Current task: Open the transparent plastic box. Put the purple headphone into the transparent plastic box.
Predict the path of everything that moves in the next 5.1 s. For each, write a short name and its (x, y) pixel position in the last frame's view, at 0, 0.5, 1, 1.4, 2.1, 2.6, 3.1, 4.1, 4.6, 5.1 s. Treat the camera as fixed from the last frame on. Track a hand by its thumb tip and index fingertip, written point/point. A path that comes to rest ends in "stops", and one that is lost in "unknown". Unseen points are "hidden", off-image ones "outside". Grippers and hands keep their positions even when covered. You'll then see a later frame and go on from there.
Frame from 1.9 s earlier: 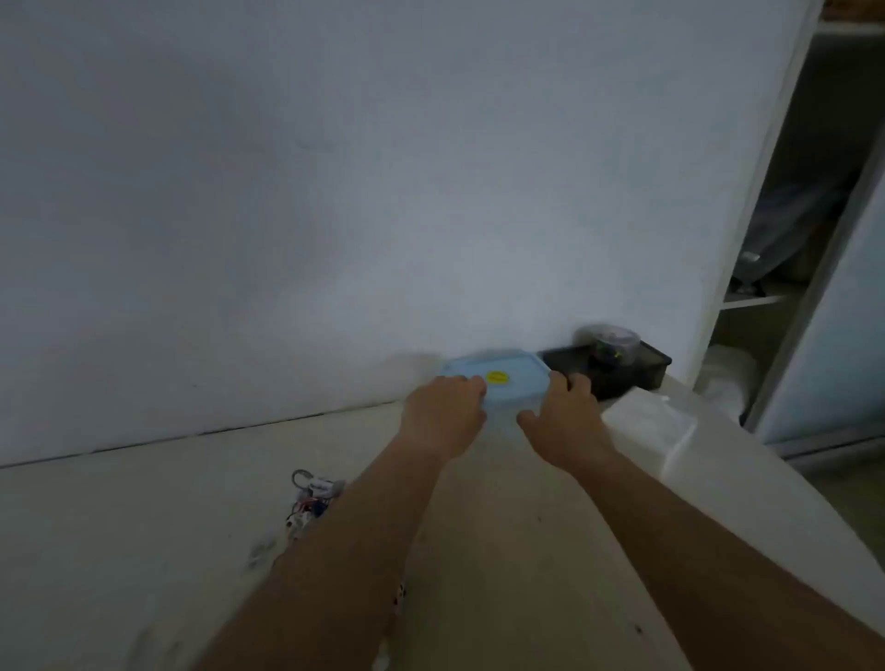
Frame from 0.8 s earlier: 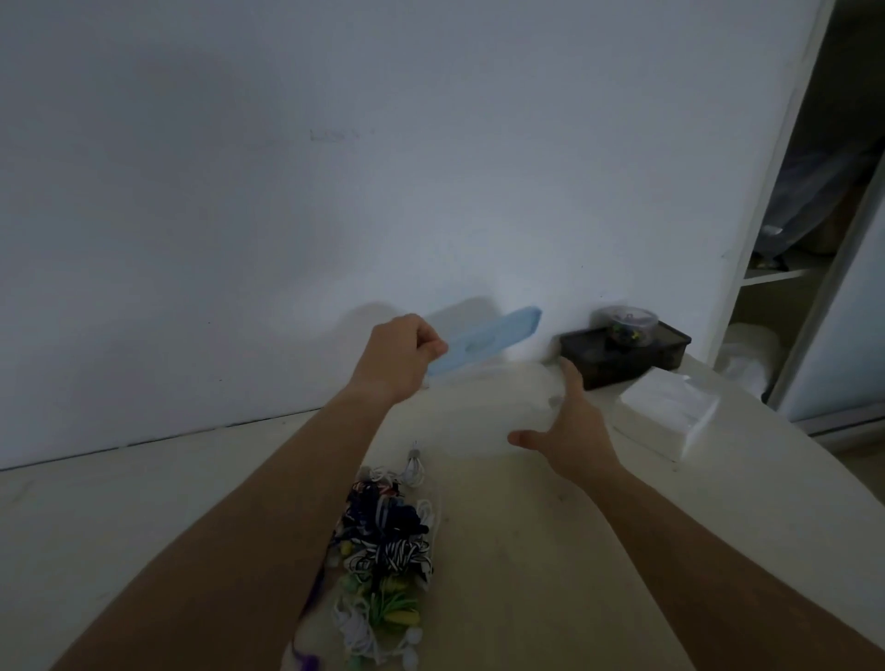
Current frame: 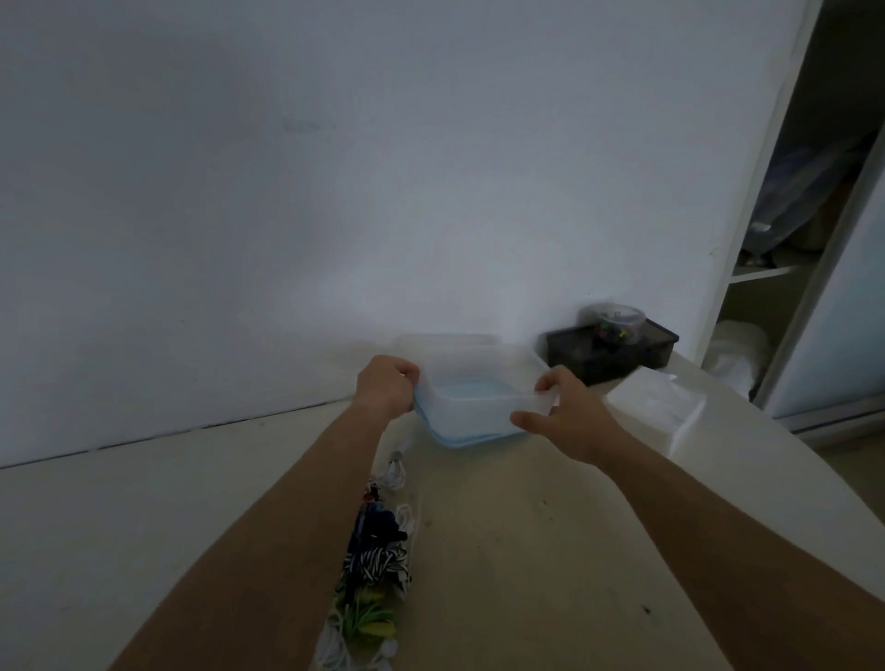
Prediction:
transparent plastic box: (484, 389) (470, 404) stops
purple earphones: (262, 643) (262, 643) (262, 643) (248, 619) (240, 563) (204, 571) outside outside outside (249, 600)
left hand: (409, 379)/(422, 383) (358, 382)/(358, 404) (258, 555)/(266, 545) (300, 596)/(280, 558) (266, 518)/(271, 496) (217, 538)/(227, 532) (179, 656)/(194, 636) outside outside (211, 542)/(221, 528)
right hand: (513, 416)/(538, 394) (491, 417)/(508, 369) (319, 548)/(310, 546) (301, 544)/(271, 544) (261, 494)/(270, 501) (259, 492)/(255, 505) (236, 624)/(224, 604) outside (262, 650)/(256, 642) (289, 498)/(267, 497)

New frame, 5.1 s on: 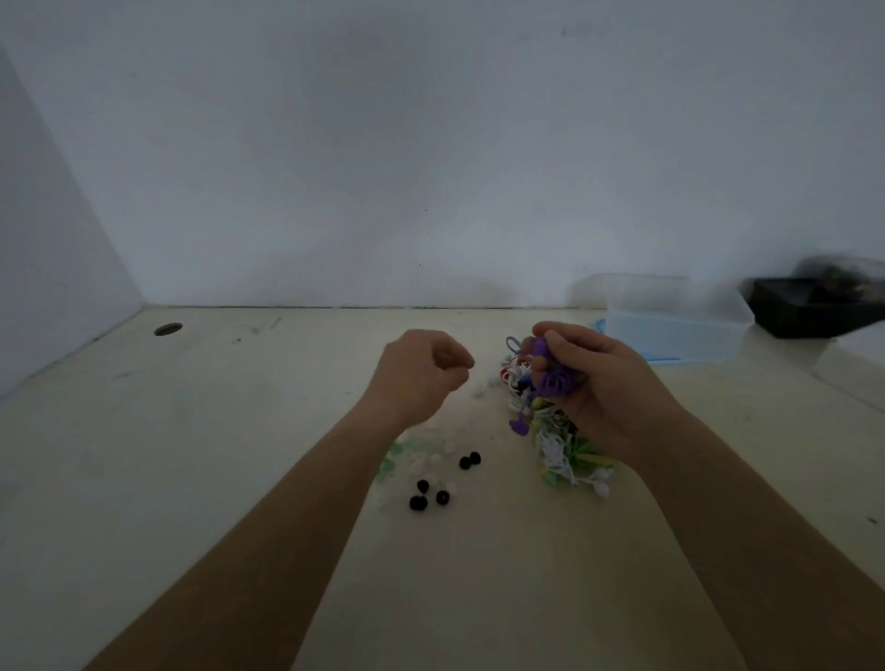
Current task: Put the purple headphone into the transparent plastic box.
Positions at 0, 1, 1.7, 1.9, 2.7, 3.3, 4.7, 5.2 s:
purple earphones: (550, 382) (526, 412) (498, 436) (496, 438) (493, 432) (488, 442) stops
white silicone ear tip: hidden hidden (431, 431) (429, 432) (463, 393) (467, 400) stops
left hand: (465, 368)/(471, 360) (472, 405)/(472, 386) (428, 416)/(438, 409) (420, 410)/(435, 412) (456, 403)/(462, 384) (460, 411)/(464, 390) (472, 409)/(467, 385) (472, 408)/(466, 387)
right hand: (548, 339)/(532, 332) (523, 368)/(512, 361) (486, 404)/(484, 392) (486, 410)/(482, 397) (488, 398)/(482, 383) stops

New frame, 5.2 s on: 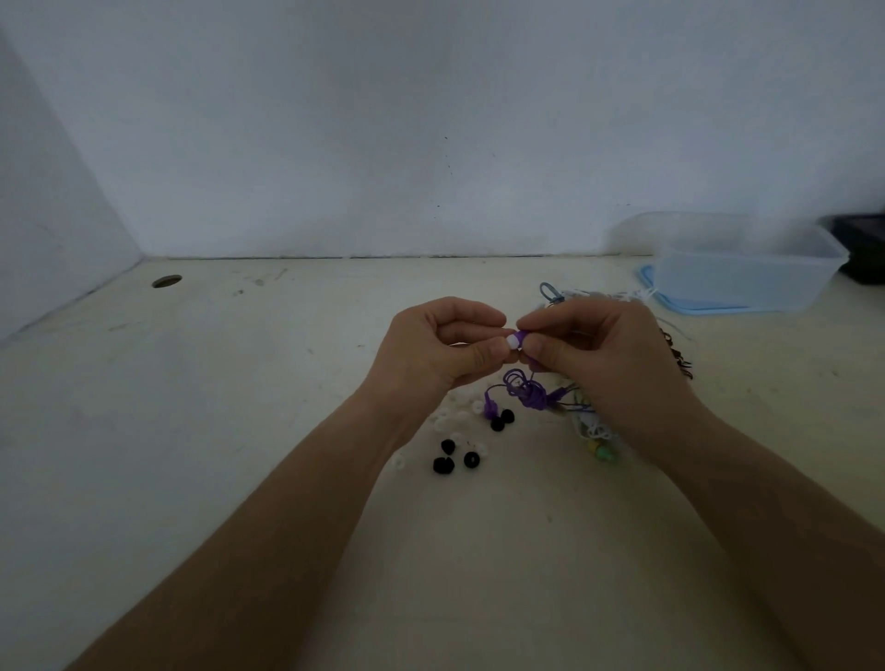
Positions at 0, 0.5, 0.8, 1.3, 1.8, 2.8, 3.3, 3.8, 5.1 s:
white silicone ear tip: (512, 342) (514, 337) (516, 341) (519, 338) (522, 327) (521, 331) (530, 326) (534, 352) hidden
left hand: (512, 346)/(505, 323) (513, 344)/(503, 322) (514, 348)/(505, 325) (508, 340)/(509, 331) (517, 334)/(515, 322) (512, 336)/(515, 326) (481, 336)/(508, 334) (498, 382)/(513, 354) (485, 317)/(489, 318)
right hand: (525, 340)/(519, 321) (526, 337)/(521, 321) (527, 341)/(521, 321) (527, 338)/(525, 321) (533, 332)/(529, 312) (535, 331)/(527, 314) (540, 321)/(513, 312) (536, 339)/(519, 332) (516, 323)/(509, 316)

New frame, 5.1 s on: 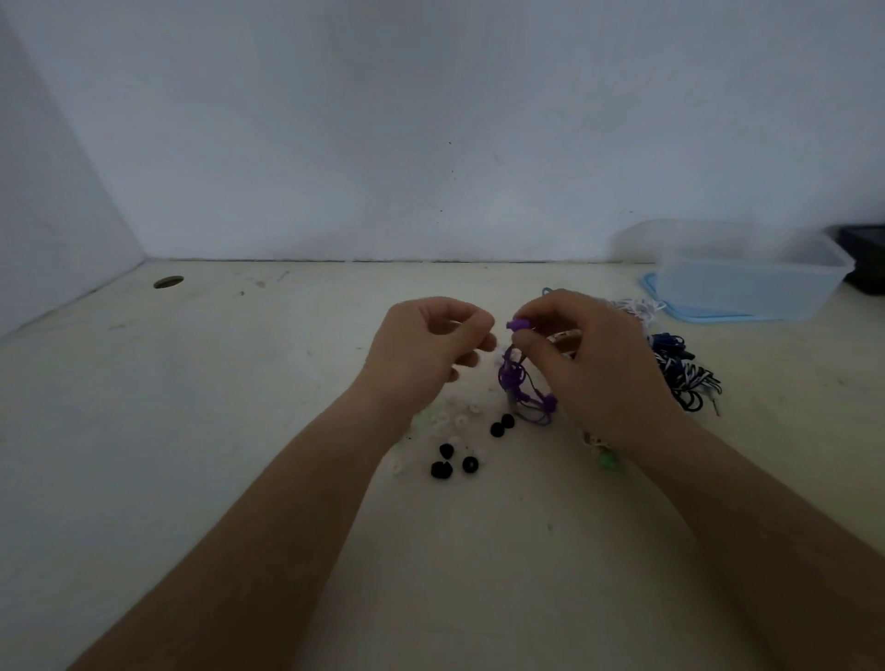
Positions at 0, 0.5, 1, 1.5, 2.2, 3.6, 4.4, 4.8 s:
white silicone ear tip: (476, 408) (478, 406) (501, 344) (501, 336) (507, 344) (513, 334) (515, 336) (516, 342)
left hand: (486, 320)/(490, 321) (484, 395)/(498, 395) (499, 351)/(504, 333) (488, 347)/(498, 326) (508, 349)/(505, 330) (513, 341)/(515, 324) (511, 344)/(514, 328) (511, 345)/(516, 333)
right hand: (517, 326)/(511, 319) (534, 328)/(515, 302) (517, 340)/(509, 321) (517, 335)/(514, 321) (517, 338)/(509, 324) (525, 334)/(516, 320) (520, 340)/(522, 325) (525, 347)/(517, 329)

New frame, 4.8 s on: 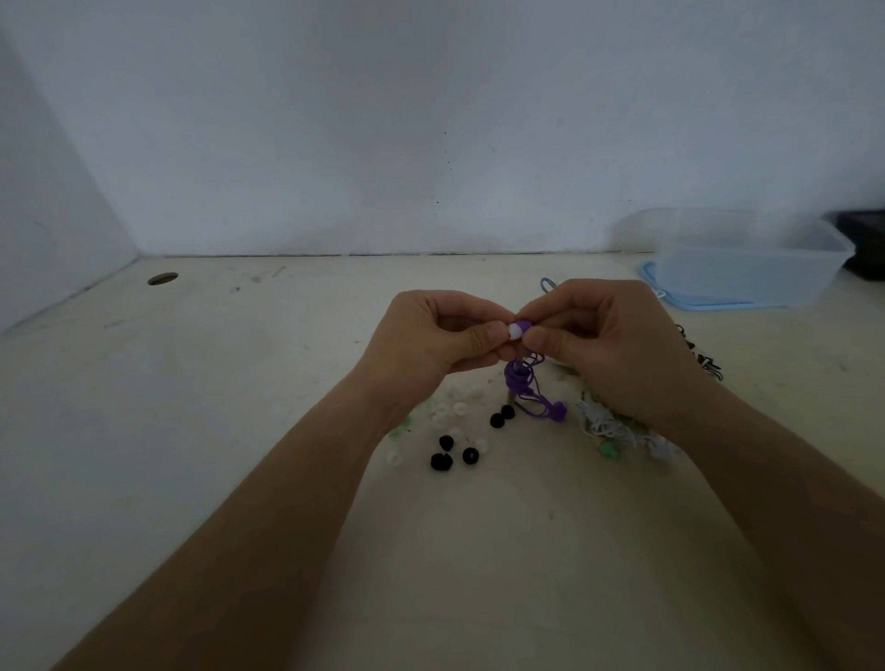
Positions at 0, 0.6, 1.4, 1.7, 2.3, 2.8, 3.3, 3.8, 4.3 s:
purple earphones: (526, 380) (526, 377) (527, 378) (525, 378) (520, 375) (525, 350) (700, 209) (737, 272) (737, 272)
white silicone ear tip: (514, 331) (515, 320) (519, 320) (517, 321) (511, 316) (499, 288) hidden hidden hidden
left hand: (510, 335)/(515, 322) (503, 321)/(507, 315) (514, 326)/(516, 309) (510, 323)/(509, 312) (509, 318)/(513, 295) (499, 287)/(502, 262) (685, 163)/(691, 146) (727, 223)/(718, 199) (663, 223)/(677, 211)
right hand: (524, 336)/(516, 318) (522, 326)/(524, 312) (531, 323)/(527, 311) (526, 321)/(520, 309) (515, 329)/(529, 301) (512, 340)/(522, 335) (721, 170)/(728, 165) (769, 208)/(773, 186) (802, 202)/(776, 194)

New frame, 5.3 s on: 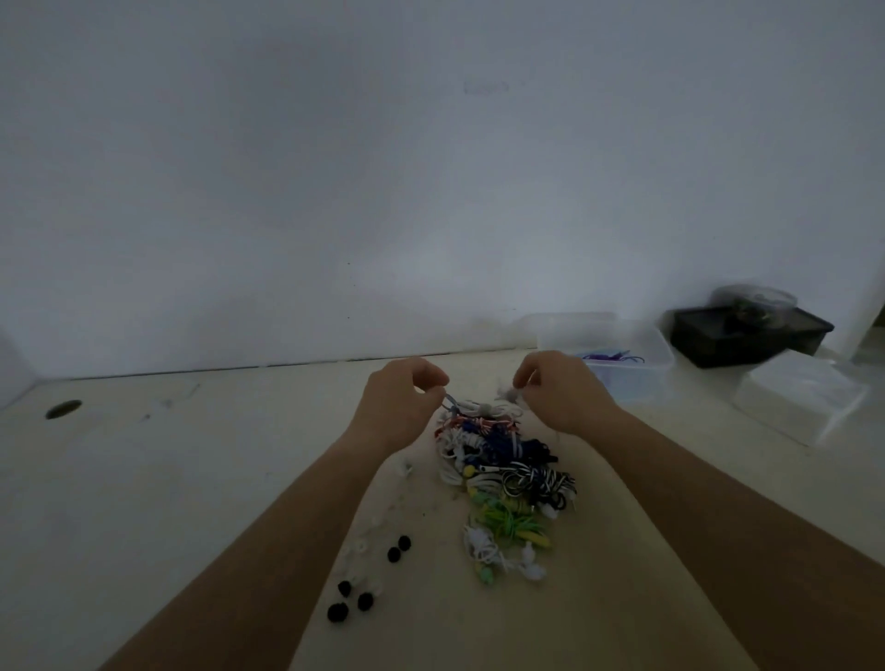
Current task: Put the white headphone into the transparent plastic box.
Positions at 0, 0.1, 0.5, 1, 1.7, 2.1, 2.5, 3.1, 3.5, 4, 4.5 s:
white earphones with gray strap: (510, 397) (511, 375) (480, 302) (430, 272) (440, 501) (440, 511) (456, 518) (462, 513) (460, 534) (441, 535) (440, 536)
white silicone ear tip: hidden hidden hidden hidden hidden hidden hidden hidden (373, 492) (380, 476) (383, 480)
left hand: (439, 384)/(446, 378) (434, 384)/(441, 378) (435, 381)/(439, 364) (450, 430)/(469, 440) (376, 500)/(385, 482) (400, 494)/(403, 475) (411, 477)/(402, 458) (384, 509)/(385, 497) (375, 496)/(383, 482) (370, 490)/(378, 469) (373, 491)/(381, 472)
right hand: (516, 387)/(516, 385) (510, 366)/(514, 363) (497, 295)/(487, 285) (451, 273)/(450, 261) (448, 482)/(432, 488) (401, 482)/(368, 474) (421, 473)/(409, 466) (421, 437)/(413, 429) (407, 467)/(406, 455) (404, 474)/(394, 465) (401, 477)/(395, 471)

